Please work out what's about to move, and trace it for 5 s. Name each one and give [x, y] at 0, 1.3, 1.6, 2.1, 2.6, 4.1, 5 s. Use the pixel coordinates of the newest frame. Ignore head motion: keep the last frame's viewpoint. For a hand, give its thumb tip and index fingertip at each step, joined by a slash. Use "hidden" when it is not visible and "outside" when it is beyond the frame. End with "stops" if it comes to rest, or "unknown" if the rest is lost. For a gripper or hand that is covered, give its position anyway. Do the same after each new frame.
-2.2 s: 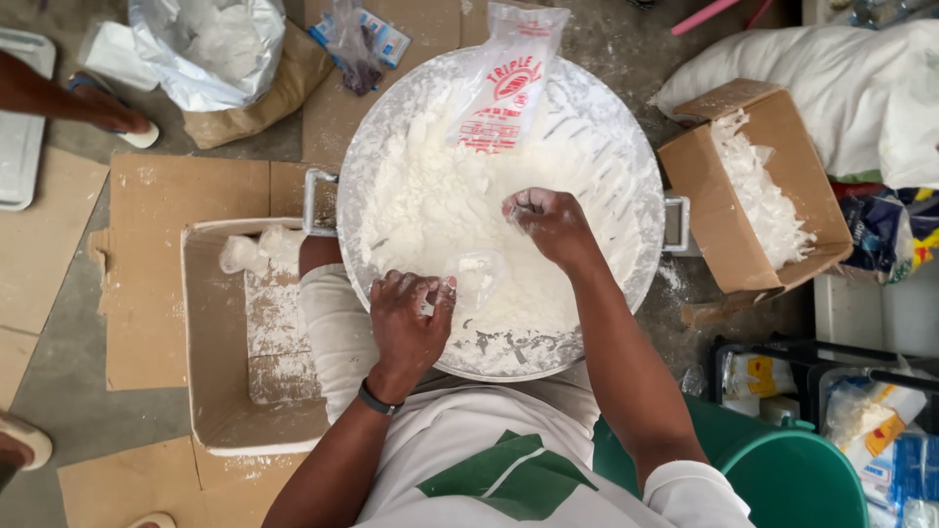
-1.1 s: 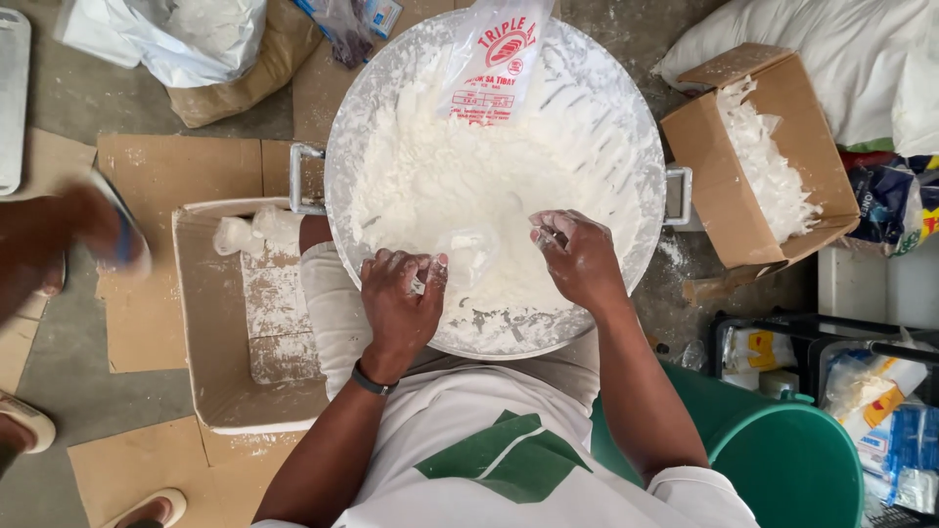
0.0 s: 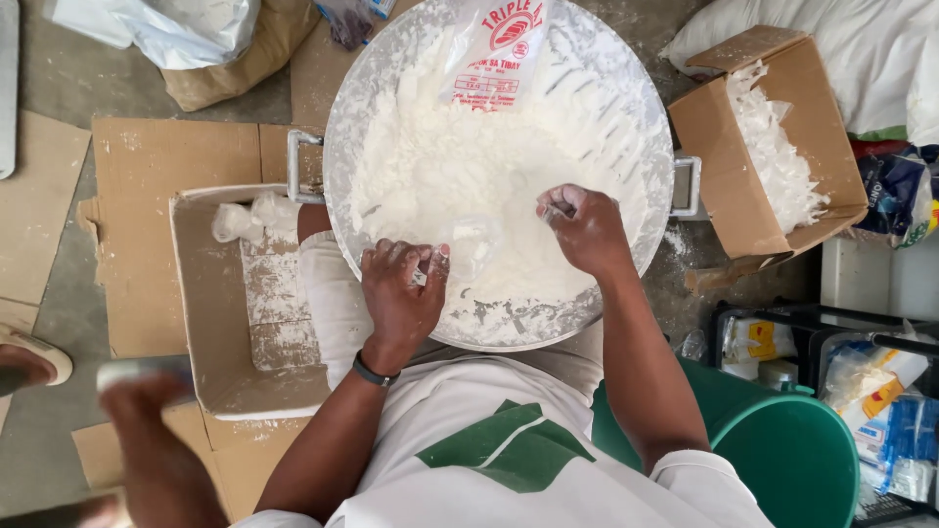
small plastic spoon: [537, 205] [533, 222] [518, 228] [513, 227] [541, 224] [557, 215] [509, 204]
right hand: [546, 211]/[540, 209] [546, 228]/[539, 226] [529, 234]/[524, 230] [517, 241]/[517, 224] [545, 242]/[544, 237] [564, 232]/[561, 226] [518, 208]/[513, 205]

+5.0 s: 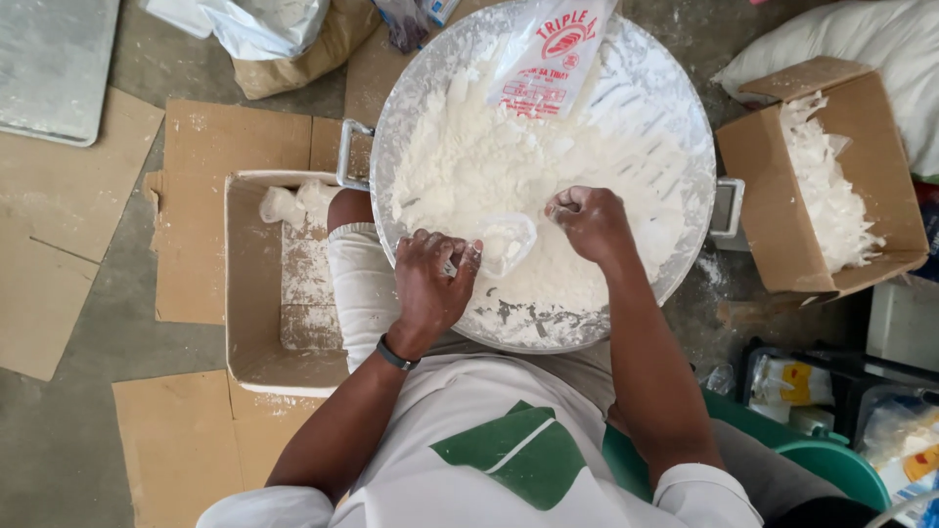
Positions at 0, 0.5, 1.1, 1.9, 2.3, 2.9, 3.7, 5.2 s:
small plastic spoon: [544, 210] [543, 242] [569, 217] [568, 215] [554, 218] [569, 222] [557, 233] [588, 211]
right hand: [553, 214]/[548, 211] [562, 250]/[560, 246] [579, 227]/[573, 221] [576, 224]/[570, 220] [565, 225]/[560, 220] [583, 237]/[580, 230] [577, 239]/[567, 234] [603, 221]/[595, 225]

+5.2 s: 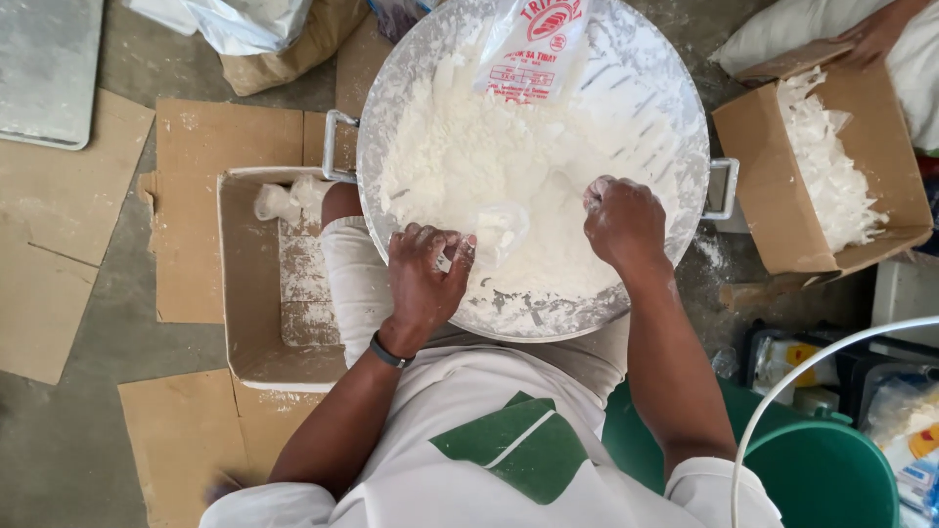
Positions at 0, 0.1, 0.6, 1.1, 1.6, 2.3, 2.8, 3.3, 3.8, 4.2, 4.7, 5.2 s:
small plastic spoon: [580, 195] [576, 190] [542, 192] [573, 196] [549, 229] [568, 212] [551, 209] [520, 229] [579, 220] [555, 232] [533, 230] [568, 199]
right hand: [595, 205]/[588, 209] [593, 199]/[585, 201] [549, 198]/[541, 193] [585, 206]/[581, 201] [557, 236]/[551, 233] [586, 228]/[579, 223] [570, 223]/[563, 215] [541, 242]/[542, 244] [594, 232]/[589, 230] [564, 240]/[558, 242] [555, 244]/[546, 229] [576, 204]/[572, 202]

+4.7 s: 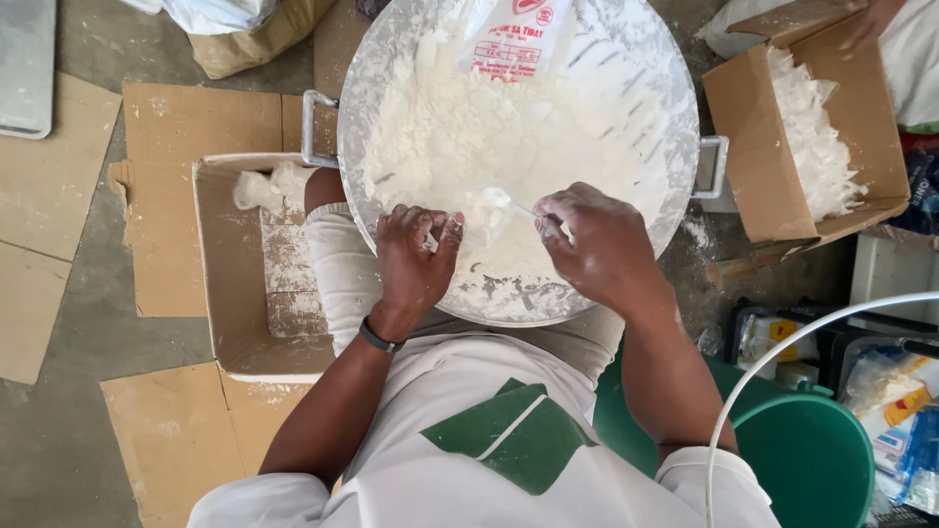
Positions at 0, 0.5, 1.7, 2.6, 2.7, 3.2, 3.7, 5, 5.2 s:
small plastic spoon: [522, 211] [556, 181] [513, 206] [535, 207] [551, 202] [553, 190] [582, 172] [559, 178] [589, 172]
left hand: [457, 213]/[448, 231] [457, 214]/[447, 232] [452, 212]/[447, 229] [481, 249]/[478, 248] [479, 251]/[478, 251] [476, 207]/[451, 202] [468, 215]/[451, 208] [463, 215]/[453, 223] [459, 216]/[450, 225]
right hand: [545, 226]/[536, 210] [565, 185]/[561, 184] [522, 221]/[515, 212] [545, 216]/[537, 213] [557, 210]/[551, 206] [564, 200]/[565, 193] [596, 191]/[592, 190] [578, 194]/[576, 187] [603, 187]/[599, 185]

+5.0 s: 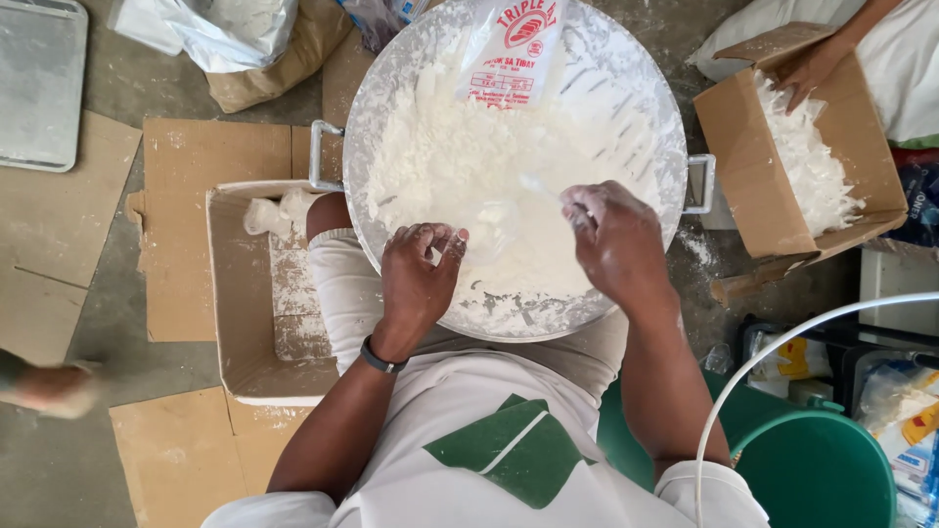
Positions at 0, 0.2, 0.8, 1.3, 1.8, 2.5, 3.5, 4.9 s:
small plastic spoon: [553, 197] [583, 192] [553, 201] [566, 181] [547, 189] [567, 188] [535, 216] [518, 241]
right hand: [571, 211]/[570, 205] [597, 205]/[594, 203] [570, 223]/[564, 214] [580, 191]/[574, 191] [560, 198]/[552, 194] [582, 199]/[575, 197] [554, 224]/[550, 214] [521, 249]/[524, 228]

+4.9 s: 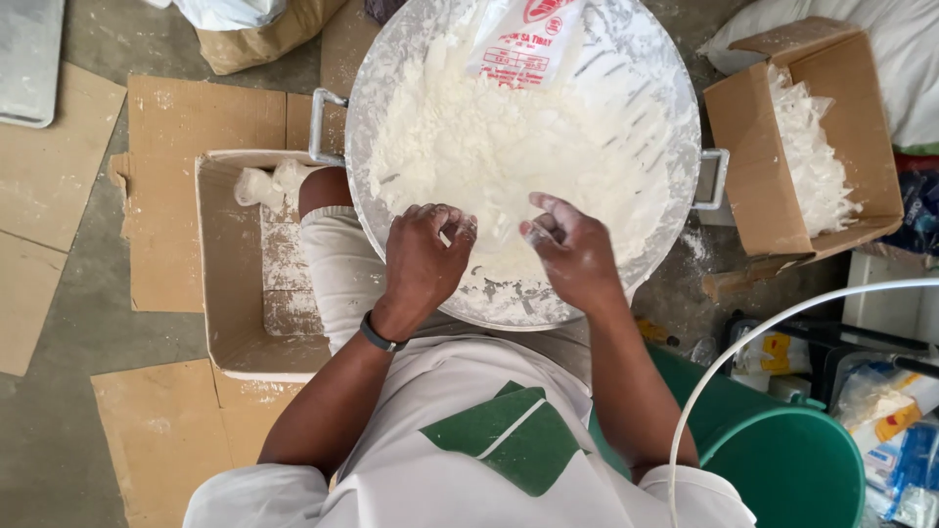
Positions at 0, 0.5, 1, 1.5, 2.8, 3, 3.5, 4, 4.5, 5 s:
small plastic spoon: [524, 226] [533, 226] [573, 183] [568, 188] [542, 205] [549, 210] [528, 229] [559, 203] [537, 217] [523, 230]
left hand: [470, 221]/[463, 232] [470, 221]/[463, 230] [499, 251]/[484, 229] [484, 243]/[473, 230] [468, 213]/[468, 215] [465, 212]/[464, 215] [467, 216]/[465, 218] [464, 226]/[456, 221] [472, 218]/[463, 219] [458, 218]/[458, 220]
right hand: [527, 235]/[530, 213] [539, 230]/[535, 228] [584, 194]/[581, 195] [571, 200]/[566, 194] [560, 212]/[559, 209] [555, 215]/[557, 204] [537, 242]/[536, 239] [568, 213]/[562, 209] [554, 226]/[551, 219] [521, 239]/[512, 236]

